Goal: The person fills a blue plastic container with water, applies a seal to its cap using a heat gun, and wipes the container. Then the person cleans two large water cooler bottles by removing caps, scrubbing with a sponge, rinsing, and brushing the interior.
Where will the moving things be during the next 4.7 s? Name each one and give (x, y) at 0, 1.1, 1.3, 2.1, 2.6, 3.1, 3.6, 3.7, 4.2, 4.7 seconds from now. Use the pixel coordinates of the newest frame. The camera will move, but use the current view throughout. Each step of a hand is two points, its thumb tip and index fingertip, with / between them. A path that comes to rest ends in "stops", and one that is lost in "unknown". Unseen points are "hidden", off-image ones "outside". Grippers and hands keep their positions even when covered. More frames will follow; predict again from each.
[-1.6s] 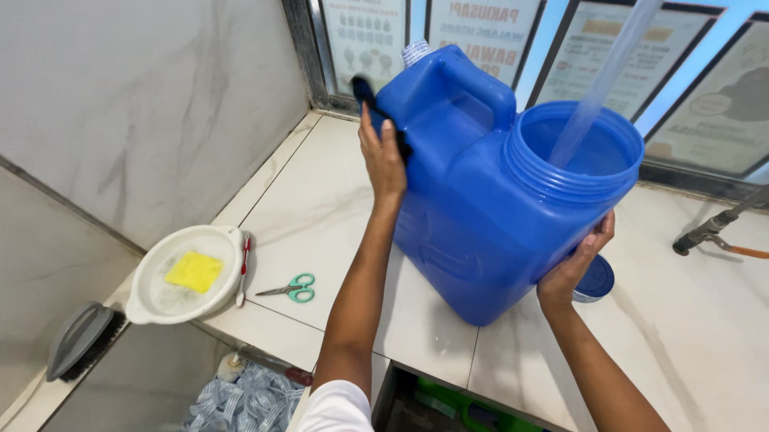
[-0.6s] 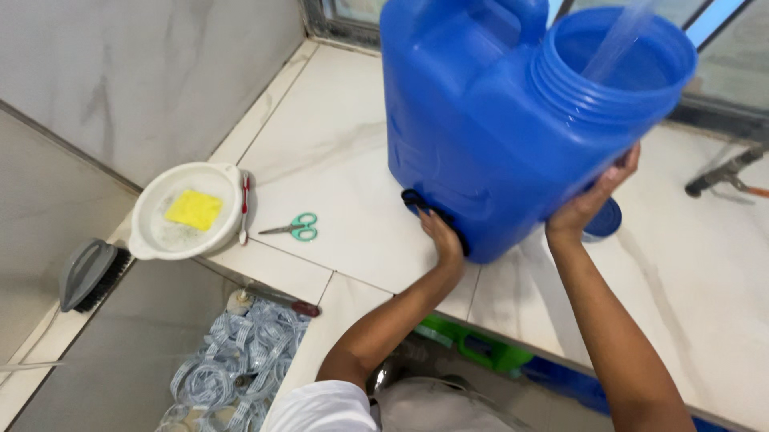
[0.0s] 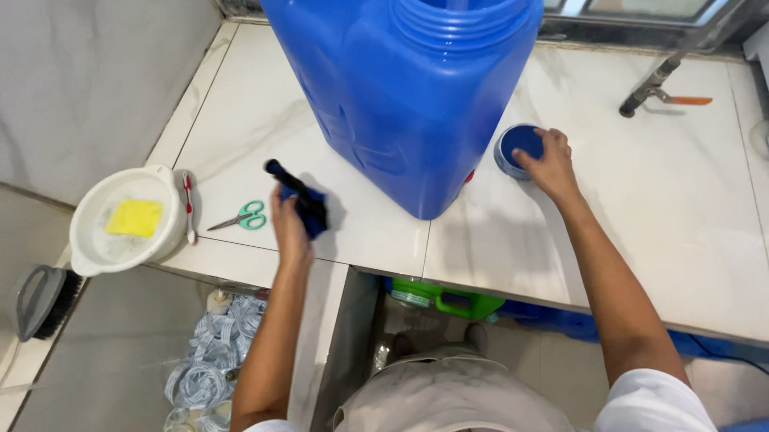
round dark blue container lid: (520, 150) (469, 206) (399, 242) (254, 399) (280, 300) (316, 234) (292, 247) (293, 246) (299, 220) (300, 207)
dark blue cloth with black trim: (306, 204) (310, 213) (310, 213) (279, 210) (434, 244) (462, 122) (462, 99) (456, 86) (448, 80) (445, 103)
left hand: (294, 193)/(291, 177) (424, 196)/(476, 186) (357, 246)/(400, 221) outside/(238, 379) (233, 331)/(273, 281) (277, 250)/(311, 214) (264, 258)/(284, 224) (266, 256)/(285, 223) (269, 237)/(290, 197) (268, 232)/(290, 185)
right hand: (510, 150)/(532, 123) (498, 125)/(479, 126) (453, 66)/(446, 50) (260, 234)/(254, 207) (435, 272)/(426, 241) (433, 153)/(421, 142) (433, 125)/(439, 95) (426, 113)/(432, 74) (419, 113)/(419, 75) (417, 130)/(403, 116)

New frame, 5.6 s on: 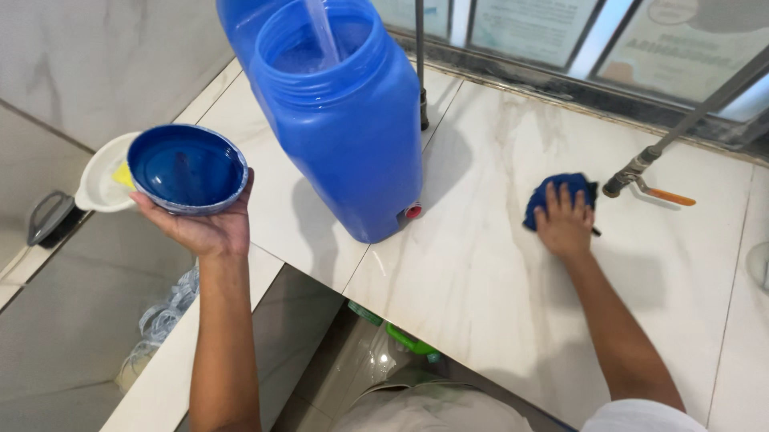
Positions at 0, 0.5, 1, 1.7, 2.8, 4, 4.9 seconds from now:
round dark blue container lid: (186, 168) (185, 50) (200, 33) (201, 39) (241, 19) (311, 35) (335, 29)
dark blue cloth with black trim: (560, 202) (534, 162) stops
left hand: (128, 199)/(171, 146) (127, 94)/(152, 30) (161, 63)/(190, 10) (165, 66)/(190, 12) (219, 29)/outside (372, 54)/(333, 19) (290, 37)/(269, 0)
right hand: (527, 208)/(542, 179) (462, 118)/(448, 101) (379, 111)/(369, 97) (438, 113)/(410, 97) (447, 144)/(442, 102) (368, 18)/(338, 2) outside

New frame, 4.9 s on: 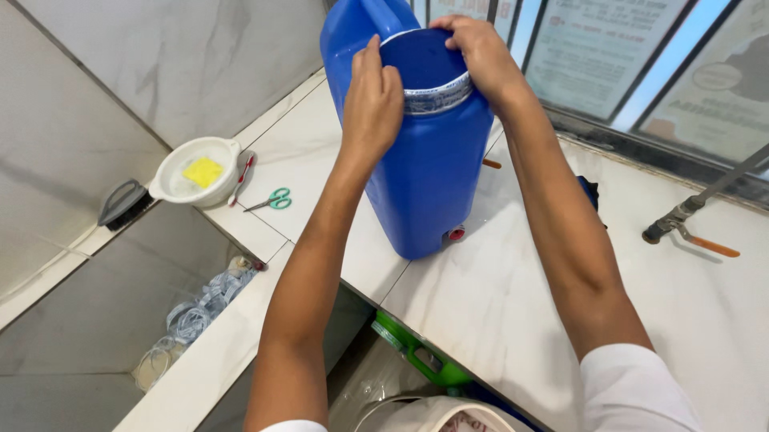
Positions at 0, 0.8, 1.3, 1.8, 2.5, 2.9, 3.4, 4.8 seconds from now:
blue plastic water container: (421, 146) (412, 151) (439, 200) (468, 387) outside outside outside outside
round dark blue container lid: (423, 66) (425, 81) (441, 88) (465, 309) outside outside outside hidden
left hand: (387, 68)/(373, 39) (389, 37)/(396, 19) unknown
right hand: (452, 34)/(429, 31) (485, 208)/(465, 199) (474, 250)/(457, 246) (514, 420)/(495, 397) outside outside outside outside

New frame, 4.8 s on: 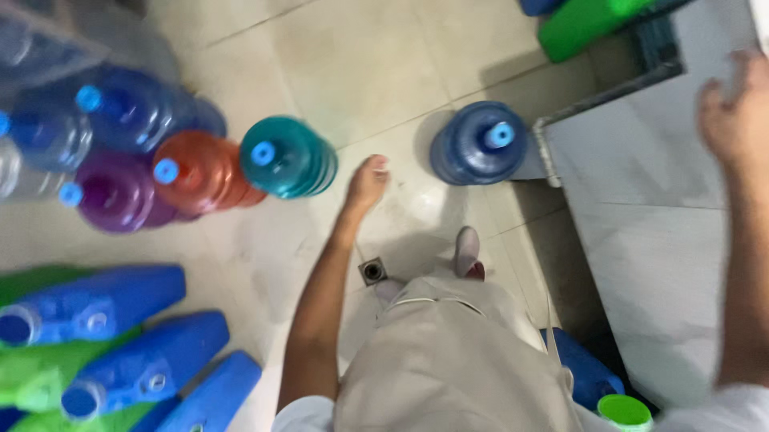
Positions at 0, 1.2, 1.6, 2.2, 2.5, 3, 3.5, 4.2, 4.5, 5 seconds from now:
large blue water cooler bottle: (478, 144) outside hidden outside outside outside outside outside outside outside
light blue bottle cap: (500, 136) outside hidden outside outside outside outside outside outside outside
left hand: (390, 168)/(388, 154) outside unknown
right hand: (695, 82)/(718, 56) (735, 127)/(755, 100) outside outside outside outside outside outside outside outside

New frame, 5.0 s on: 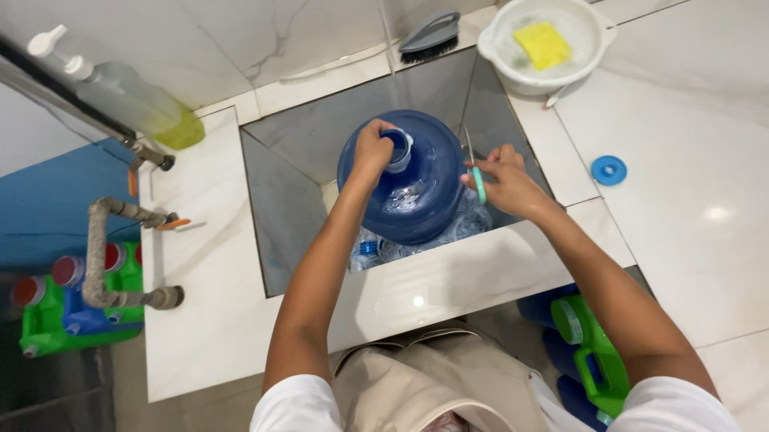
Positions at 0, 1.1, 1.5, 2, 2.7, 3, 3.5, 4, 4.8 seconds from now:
green-handled scissors: (476, 175) (398, 204) (386, 202) (418, 180) (447, 139) (419, 153) (405, 194) (395, 182) (405, 133)
large blue water cooler bottle: (405, 180) (384, 199) (392, 193) (397, 190) (410, 188) (392, 184) (385, 185) (388, 187) (392, 179)
left hand: (388, 143)/(398, 133) (368, 170)/(370, 165) (374, 170)/(376, 161) (376, 163)/(381, 154) (382, 174)/(392, 138) (365, 150)/(361, 132) (361, 153)/(362, 151) (365, 151)/(367, 148) (372, 126)/(372, 119)
right hand: (464, 180)/(468, 162) (418, 169)/(387, 207) (385, 172)/(392, 193) (404, 167)/(414, 185) (427, 131)/(435, 151) (411, 156)/(406, 154) (420, 167)/(390, 198) (392, 158)/(391, 183) (393, 148)/(407, 118)

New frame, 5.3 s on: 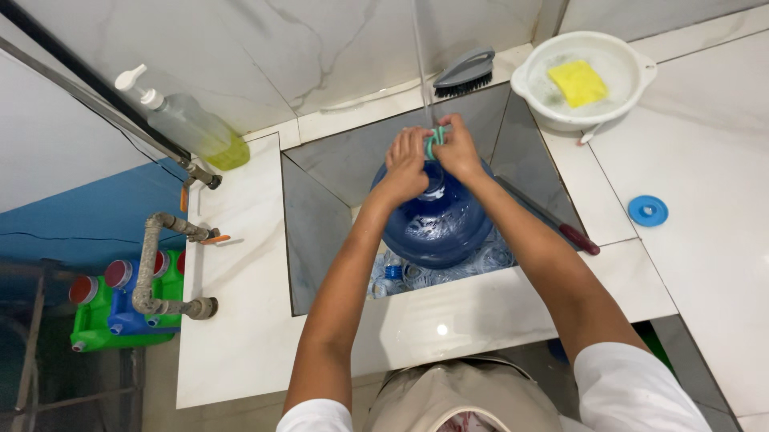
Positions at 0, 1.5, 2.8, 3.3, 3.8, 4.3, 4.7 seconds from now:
green-handled scissors: (434, 139) (614, 181) stops
large blue water cooler bottle: (433, 210) (439, 178) (405, 192) stops
yellow sponge: (578, 83) (578, 83) (385, 187) (399, 146) (428, 141) stops
left hand: (413, 171)/(424, 132) (420, 98)/(431, 90) (377, 128)/(364, 131) (372, 151)/(361, 145) (368, 165)/(356, 155) (376, 164)/(364, 152) (369, 163)/(354, 150)
right hand: (433, 143)/(441, 118) (600, 133)/(605, 134) (400, 183)/(396, 176) (410, 151)/(405, 149) (443, 149)/(431, 160) (446, 142)/(432, 156) (447, 149)/(433, 160)

